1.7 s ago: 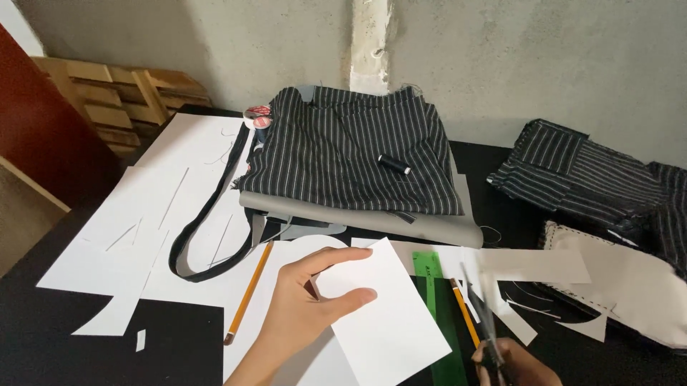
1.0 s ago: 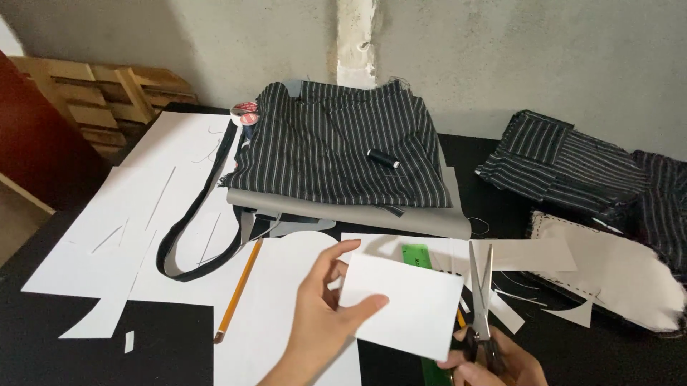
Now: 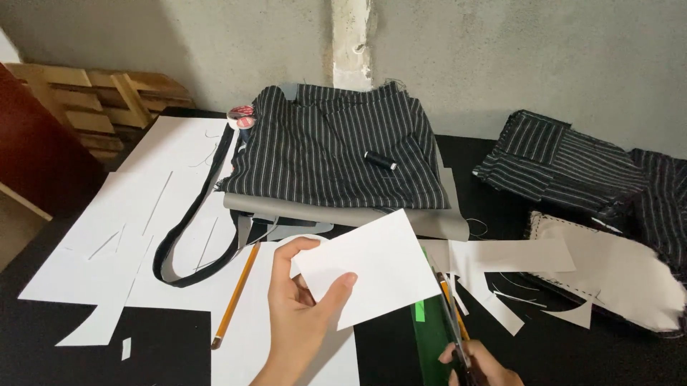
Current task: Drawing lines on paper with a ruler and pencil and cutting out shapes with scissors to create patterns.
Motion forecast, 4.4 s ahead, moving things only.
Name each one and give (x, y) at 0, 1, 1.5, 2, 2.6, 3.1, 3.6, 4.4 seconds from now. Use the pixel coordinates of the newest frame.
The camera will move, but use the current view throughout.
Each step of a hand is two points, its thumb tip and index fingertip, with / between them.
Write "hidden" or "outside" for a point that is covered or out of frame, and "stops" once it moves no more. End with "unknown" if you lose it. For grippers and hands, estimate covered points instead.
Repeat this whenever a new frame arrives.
small white paper rectangle: (367, 268) (302, 345) (297, 345) (299, 347) (297, 346) (298, 347) (298, 346) (307, 343)
scissors with amber handles: (457, 341) (511, 306) (536, 303) (544, 303) stops
left hand: (352, 278)/(320, 248) (291, 311)/(293, 310) (285, 314)/(287, 312) (287, 313)/(290, 311) (285, 312)/(287, 312) (286, 313)/(288, 312) (286, 313)/(289, 312) (300, 359)/(304, 288)
right hand: outside/(446, 356) (515, 335)/(519, 305) (542, 329)/(546, 300) (556, 331)/(559, 298) (559, 332)/(560, 299) (558, 332)/(561, 300) (557, 333)/(558, 300) (553, 331)/(554, 306)

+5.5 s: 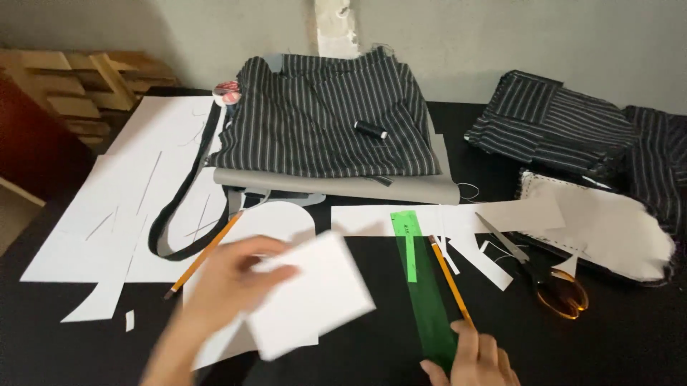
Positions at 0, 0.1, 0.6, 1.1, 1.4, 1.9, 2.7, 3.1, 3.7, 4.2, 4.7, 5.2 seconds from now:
small white paper rectangle: (309, 294) (348, 305) (365, 302) (370, 306) (375, 305) (378, 311) (389, 304) (392, 306) (392, 305) (373, 308) stops
green transparent ruler: (424, 292) (422, 294) (444, 287) (422, 293) (427, 292) (383, 308) (391, 314) (395, 310) (412, 313) (394, 314) (401, 316) (403, 316)
orange pencil: (452, 283) (452, 283) (452, 283) (452, 283) (452, 283) (452, 283) (516, 316) (468, 341) (464, 336) (452, 302) (458, 336) (461, 336)
left hand: (297, 273)/(293, 257) (347, 282)/(350, 269) outside/(378, 329) outside outside/(359, 353) (355, 377)/(362, 355) (402, 352)/(389, 279) (403, 361)/(396, 286) (412, 372)/(424, 296) (399, 376)/(407, 300) (400, 383)/(400, 287) (401, 382)/(405, 287)
right hand: (420, 365)/(457, 327) (430, 360)/(465, 320) (464, 345)/(494, 295) (419, 381)/(456, 310) (429, 369)/(442, 307) (385, 376)/(407, 329) (502, 303)/(498, 286) (448, 343)/(433, 322) (450, 341)/(443, 329) (433, 300)/(443, 285) (430, 345)/(443, 339) (431, 343)/(443, 336)

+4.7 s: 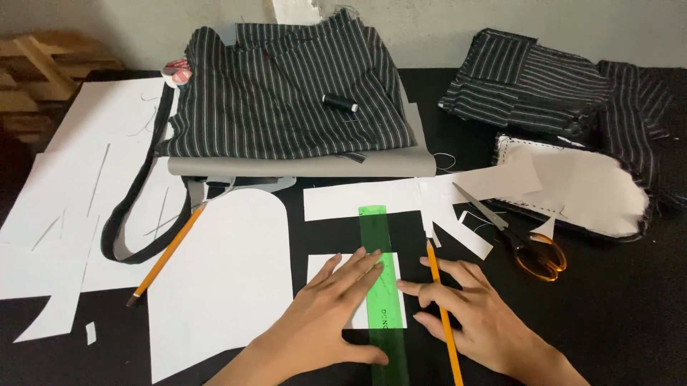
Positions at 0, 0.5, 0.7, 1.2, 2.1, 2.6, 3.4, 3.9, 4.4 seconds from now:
orange pencil: (444, 313) (447, 314) (447, 311) (447, 310) (513, 236) (525, 227) (516, 229) (513, 231) (503, 239)
right hand: (417, 321)/(429, 314) (418, 320)/(430, 311) (418, 319)/(428, 311) (418, 321)/(428, 308) (460, 231)/(434, 242) (480, 226)/(472, 231) (463, 229)/(454, 237) (459, 233)/(450, 235) (443, 247)/(439, 242)

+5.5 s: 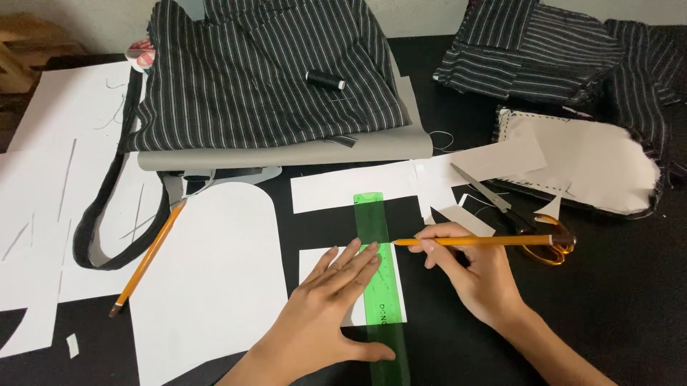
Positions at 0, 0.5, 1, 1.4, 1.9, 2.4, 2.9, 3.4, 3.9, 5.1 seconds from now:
small white paper rectangle: (350, 284) (350, 284) (350, 284) (320, 282) (315, 289) (280, 225) (327, 197) (326, 200) (344, 213) (347, 216)
scissors with amber handles: (514, 214) (514, 214) (514, 214) (514, 214) (524, 221) (528, 230) (476, 219) (438, 265) stops
green transparent ruler: (382, 289) (382, 289) (382, 289) (347, 290) (351, 305) stops
orange pencil: (484, 241) (478, 284) (460, 269) (433, 228) (427, 252) stops
left hand: (394, 359)/(380, 257) (395, 357)/(380, 254) (394, 355)/(378, 253) (367, 329)/(354, 250) (305, 313)/(296, 239) (279, 202)/(275, 177) (292, 184)/(281, 156) (291, 193)/(273, 164) (311, 204)/(295, 177) (316, 207)/(301, 178)
right hand: (428, 245)/(419, 237) (416, 276)/(414, 270) (422, 297)/(420, 310) (437, 261)/(456, 254) (516, 246)/(538, 220) (536, 255)/(540, 225) (474, 267)/(462, 216) (444, 266)/(422, 272) (447, 269)/(425, 271) (457, 265)/(427, 272)

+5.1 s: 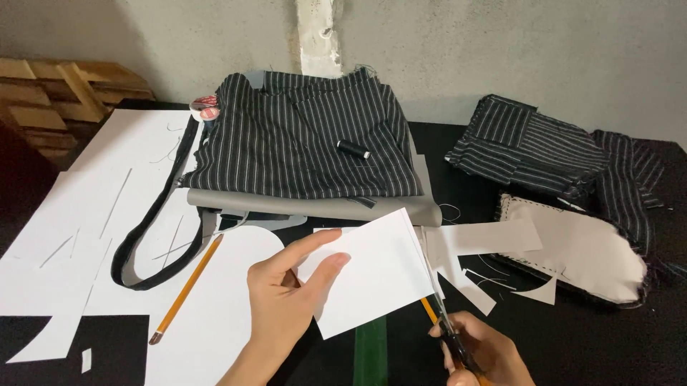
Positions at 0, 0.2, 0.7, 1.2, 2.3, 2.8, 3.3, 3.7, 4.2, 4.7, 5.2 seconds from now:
small white paper rectangle: (369, 272) (369, 272) (369, 272) (367, 273) (368, 277) (370, 285) (372, 287) (374, 288) (378, 296) (384, 301) (386, 305)
scissors with amber handles: (447, 325) (446, 324) (445, 320) (443, 319) (443, 321) (445, 327) (446, 327) (447, 329) (449, 330) (453, 333) (457, 335)
left hand: (345, 260)/(335, 235) (344, 260)/(335, 234) (343, 257)/(336, 233) (343, 258)/(336, 234) (343, 259)/(338, 235) (354, 273)/(353, 244) (356, 272)/(353, 244) (357, 275)/(354, 244) (363, 279)/(361, 249) (368, 285)/(368, 254) (372, 290)/(370, 258)
right hand: (459, 333)/(431, 337) (438, 360)/(431, 338) (441, 356)/(430, 340) (436, 367)/(432, 343) (426, 368)/(434, 350) (438, 370)/(429, 344) (429, 365)/(432, 345) (434, 367)/(432, 346) (428, 368)/(434, 347) (432, 365)/(431, 342) (439, 358)/(428, 339)

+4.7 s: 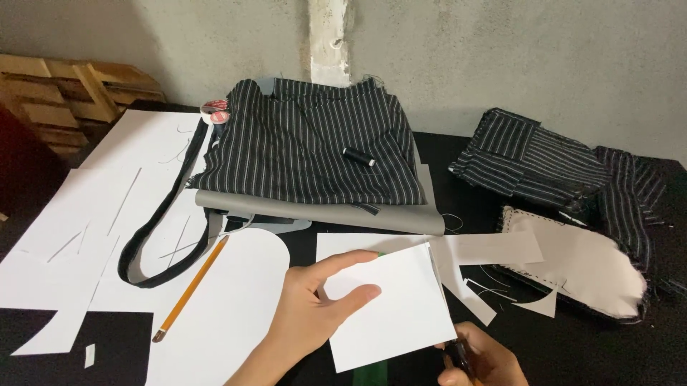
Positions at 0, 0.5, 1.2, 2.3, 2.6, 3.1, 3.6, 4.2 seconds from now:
small white paper rectangle: (389, 306) (391, 310) (394, 315) (385, 326) (365, 294) (358, 282) (337, 283) (214, 348)
scissors with amber handles: (455, 341) (459, 342) (461, 341) (489, 311) (474, 314) (561, 292) (546, 296) (516, 271)
arch-shaped white paper pattern: (221, 310) (221, 310) (221, 310) (221, 310) (221, 310) (221, 310) (221, 310) (225, 294)
left hand: (374, 290)/(374, 259) (377, 294)/(376, 263) (381, 299)/(382, 267) (378, 285)/(373, 269) (352, 265)/(354, 259) (334, 261)/(338, 238) (333, 259)/(324, 239) (218, 312)/(218, 305)
right hand: (433, 372)/(433, 349) (441, 364)/(430, 346) (442, 364)/(434, 346) (454, 334)/(461, 317) (452, 337)/(459, 307) (564, 317)/(575, 296) (552, 308)/(560, 286) (493, 304)/(489, 283)

